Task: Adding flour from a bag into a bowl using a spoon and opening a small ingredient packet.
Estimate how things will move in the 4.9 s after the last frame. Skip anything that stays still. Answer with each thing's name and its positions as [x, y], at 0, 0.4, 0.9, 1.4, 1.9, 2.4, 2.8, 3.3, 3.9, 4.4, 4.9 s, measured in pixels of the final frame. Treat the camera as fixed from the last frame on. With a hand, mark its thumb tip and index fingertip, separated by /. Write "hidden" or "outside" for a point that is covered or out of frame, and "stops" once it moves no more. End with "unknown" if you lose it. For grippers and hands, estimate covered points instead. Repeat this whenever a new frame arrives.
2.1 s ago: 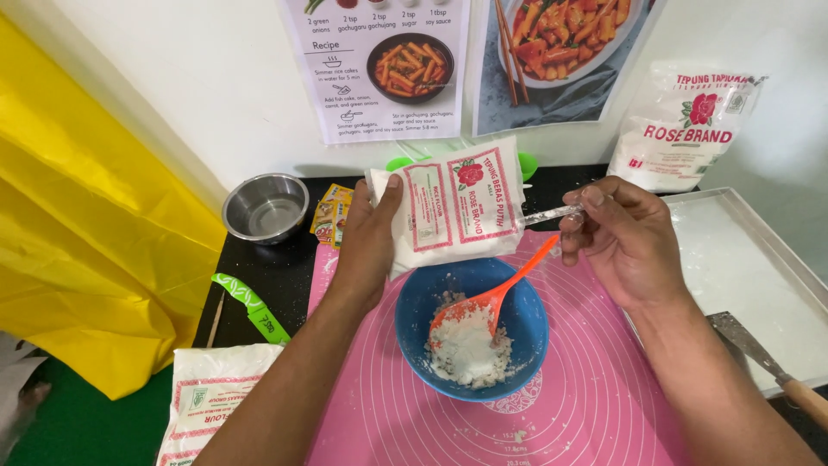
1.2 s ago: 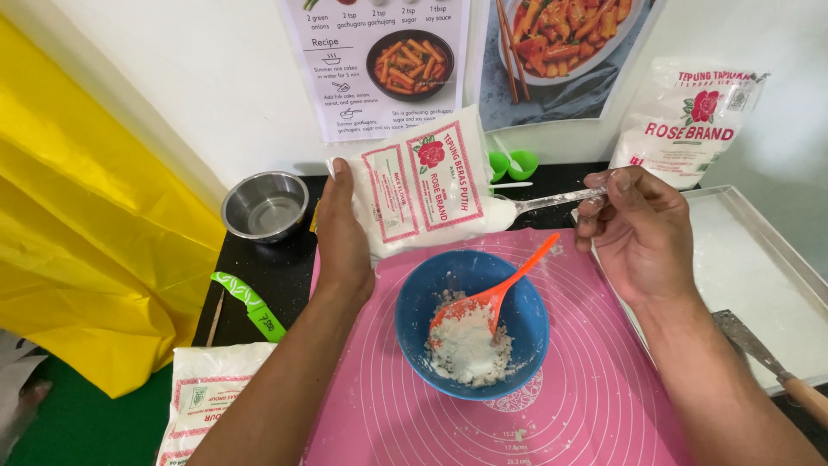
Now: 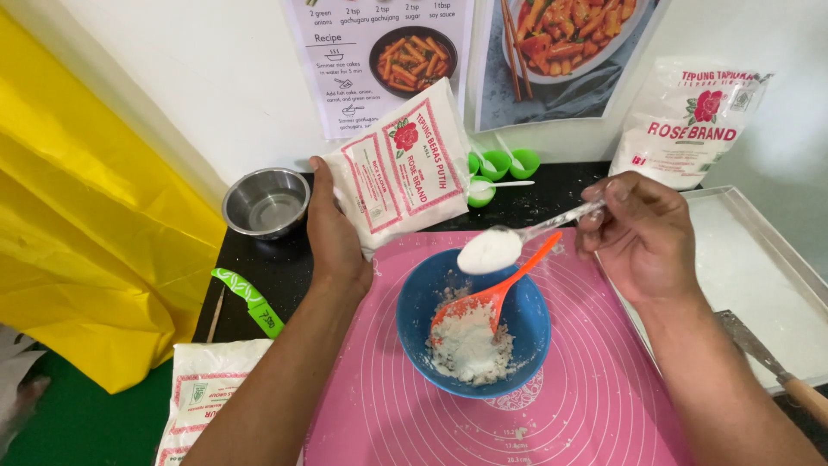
small white rice flour bag: [399, 167] [404, 170] [412, 175] [413, 168] [460, 190] [465, 201] [467, 204] [459, 200] [448, 190] [450, 197] [463, 198]
clear plastic spoon: [530, 232] [501, 285] [564, 187] [557, 181] [545, 195] [546, 214] [548, 226] [543, 222] [533, 221] [536, 221] [545, 214]
left hand: [317, 162]/[358, 149] [323, 161]/[362, 149] [329, 163]/[364, 152] [332, 162]/[352, 140] [389, 170]/[404, 158] [396, 162]/[399, 159] [379, 175]/[373, 177] [381, 176]/[378, 180] [370, 169]/[363, 173] [372, 178]/[371, 180] [434, 187]/[391, 161]
right hand: [612, 191]/[601, 204] [563, 250]/[546, 251] [656, 161]/[635, 168] [643, 161]/[627, 174] [583, 199]/[566, 185] [583, 204]/[562, 204] [575, 211]/[554, 218] [573, 206]/[550, 214] [574, 204]/[554, 211] [585, 197]/[568, 206] [570, 195]/[559, 204]

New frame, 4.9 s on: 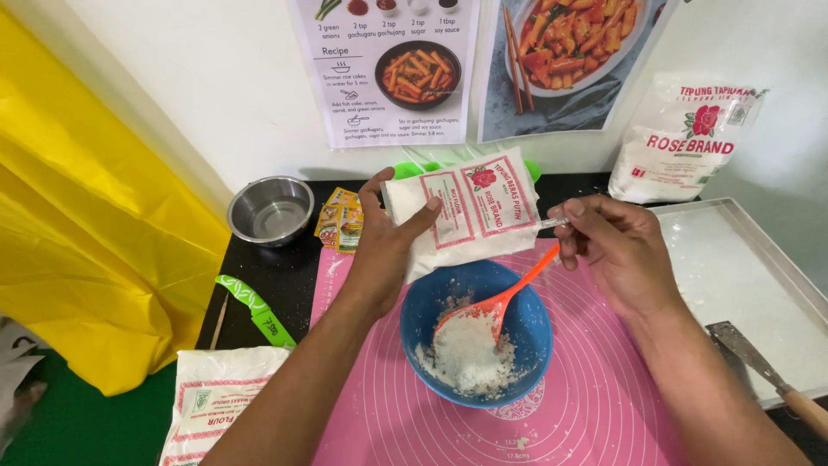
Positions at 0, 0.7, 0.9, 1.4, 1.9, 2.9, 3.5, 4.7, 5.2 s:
small white rice flour bag: [466, 207] [464, 210] [460, 203] [461, 206] [456, 202] [458, 209] [435, 196] [461, 221] [467, 226]
left hand: [438, 196]/[395, 171] [431, 202]/[386, 171] [425, 195]/[379, 165] [436, 192]/[386, 157] [431, 193]/[380, 156] [422, 192]/[394, 170] [374, 174]/[371, 164] [399, 184]/[403, 187] [408, 188]/[413, 184]
right hand: [570, 205]/[559, 214] [581, 209]/[556, 217] [589, 202]/[563, 209] [564, 210]/[547, 221] [587, 195]/[566, 211] [585, 203]/[570, 218] [613, 190]/[582, 201] [565, 223]/[545, 235] [550, 226]/[537, 231]

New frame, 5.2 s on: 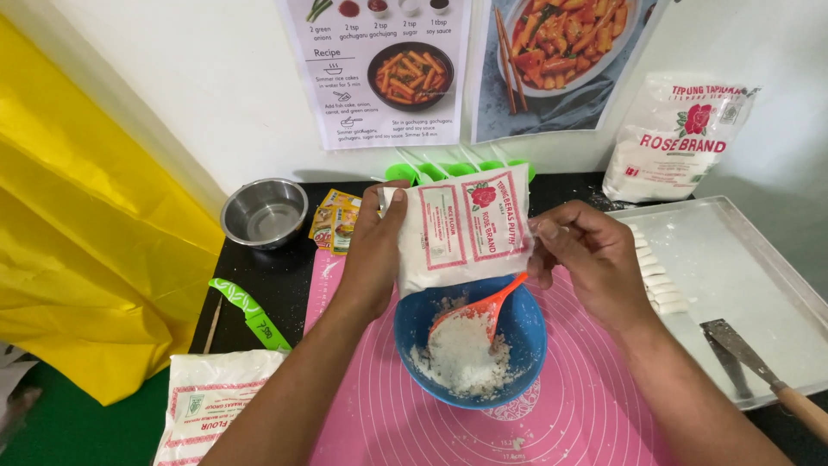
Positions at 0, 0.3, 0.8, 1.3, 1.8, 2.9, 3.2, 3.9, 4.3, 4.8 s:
small white rice flour bag: [461, 227] [457, 224] [436, 203] [421, 199] [414, 194] [406, 189] [409, 189] [407, 189] [460, 191] [485, 184]
clear plastic spoon: [532, 227] [531, 234] [530, 218] [530, 214] [549, 204] [505, 291] [506, 290] [549, 196] [544, 201] [576, 199]
left hand: [401, 189]/[406, 185] [394, 193]/[405, 185] [359, 185]/[375, 174] [341, 183]/[361, 176] [332, 177]/[355, 180] [326, 181]/[351, 178] [327, 180]/[350, 176] [322, 180]/[344, 187] [403, 196]/[384, 165] [432, 203]/[421, 193]
right hand: [543, 226]/[531, 230] [549, 226]/[537, 237] [595, 193]/[573, 204] [616, 188]/[588, 196] [641, 178]/[613, 189] [555, 248]/[549, 258] [552, 249]/[549, 257] [633, 174]/[630, 187] [558, 210]/[555, 198] [573, 203]/[565, 190]

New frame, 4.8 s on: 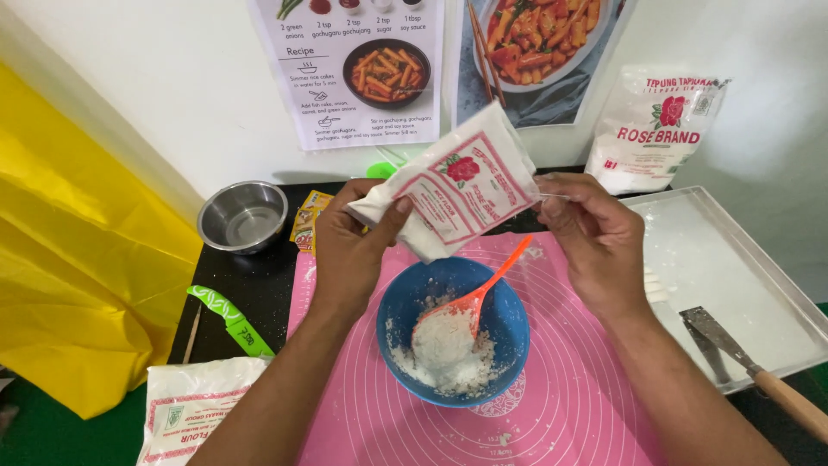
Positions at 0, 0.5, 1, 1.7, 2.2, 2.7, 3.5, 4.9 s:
small white rice flour bag: [455, 184] [499, 187] [588, 149] [572, 139] [567, 129] stops
clear plastic spoon: [550, 195] [594, 183] [661, 121] [612, 116] [621, 93] [678, 54] [697, 84] [516, 74]
large Rose Brand tapioca flour bag: [655, 129] [655, 129] [655, 129] [655, 129] [655, 129] [655, 129] [649, 134] [411, 145]
left hand: [408, 204]/[397, 194] [437, 223]/[429, 190] [434, 238]/[443, 228] [436, 240]/[444, 232] [435, 239]/[444, 230] [433, 239]/[442, 230] [434, 242]/[445, 233] [437, 224]/[386, 169]
right hand: [547, 199]/[539, 187] [571, 186]/[582, 186] [639, 125]/[651, 123] [601, 114]/[602, 119] [607, 92]/[613, 102] [714, 18]/[719, 30] [684, 91]/[688, 94] [455, 66]/[472, 79]

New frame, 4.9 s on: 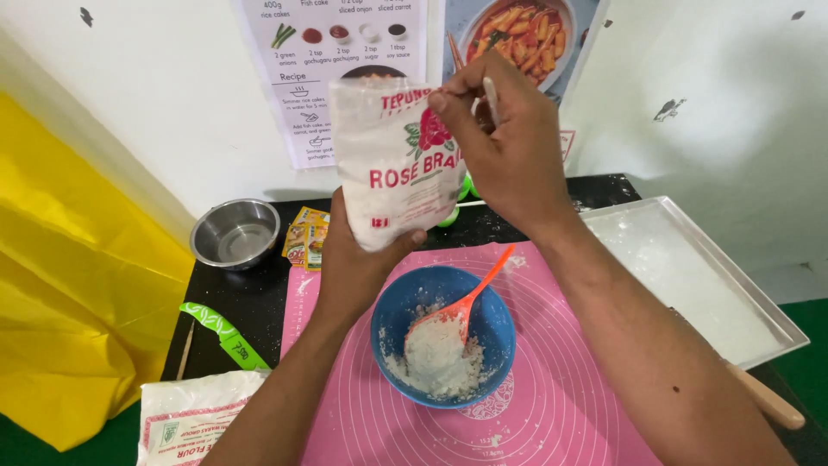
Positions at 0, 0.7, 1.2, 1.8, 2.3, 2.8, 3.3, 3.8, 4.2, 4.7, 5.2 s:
clear plastic spoon: [490, 98] [583, 140] [565, 116] [496, 157] [486, 175] [487, 188] [479, 183] [479, 189] stops
large Rose Brand tapioca flour bag: [399, 162] [388, 140] [381, 161] [392, 172] [387, 178] [383, 189] [380, 187] [380, 191] [381, 192] [377, 192] [373, 186]
left hand: [424, 234]/[374, 185] [368, 205]/[331, 189] [327, 194]/[312, 187] [317, 191]/[316, 177] [314, 195]/[314, 186] [315, 196]/[311, 198] [309, 193]/[305, 199] [314, 194]/[304, 199] [311, 193]/[294, 195] [308, 193]/[292, 195] [302, 190]/[288, 194]
right hand: [436, 92]/[452, 103] [634, 95]/[580, 80] [632, 89]/[606, 99] [497, 149]/[488, 156] [494, 162]/[479, 168] [499, 170]/[482, 182] [501, 164]/[486, 169] [492, 175]/[481, 181] [475, 194]/[464, 200] [492, 185]/[474, 193] [502, 178]/[484, 183]

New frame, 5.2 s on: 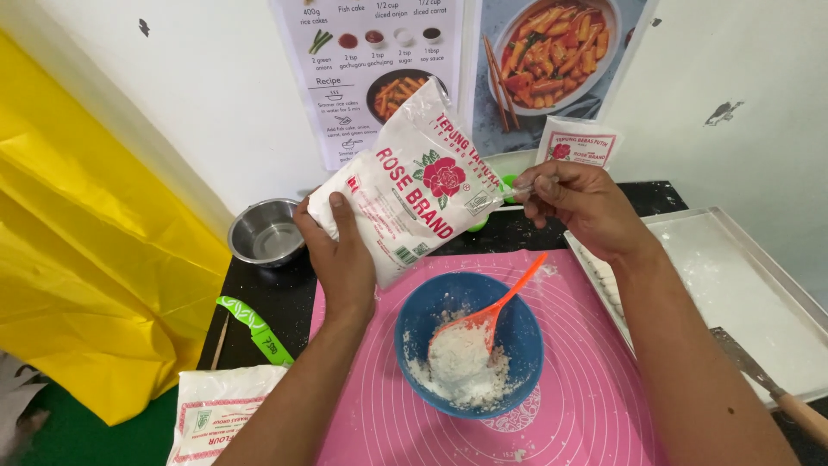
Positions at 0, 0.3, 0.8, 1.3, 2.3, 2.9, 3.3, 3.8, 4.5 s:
clear plastic spoon: [510, 193] [508, 205] [502, 203] [511, 186] [500, 204] [502, 195] [505, 194] [502, 208] [520, 182]
large Rose Brand tapioca flour bag: [408, 185] [413, 191] [408, 188] [400, 186] [413, 197] [411, 198] [411, 195] [411, 197] [392, 191]
left hand: [339, 187]/[325, 191] [348, 190]/[329, 192] [346, 189]/[329, 193] [327, 190]/[324, 191] [326, 190]/[326, 188] [327, 193]/[324, 188] [327, 192]/[325, 188] [327, 193]/[324, 188] [307, 191]/[314, 195]
right hand: [538, 180]/[519, 185] [524, 196]/[508, 204] [537, 187]/[518, 195] [562, 164]/[542, 170] [508, 201]/[496, 210] [513, 189]/[501, 192] [517, 186]/[504, 191] [514, 204]/[502, 211] [578, 161]/[560, 164]

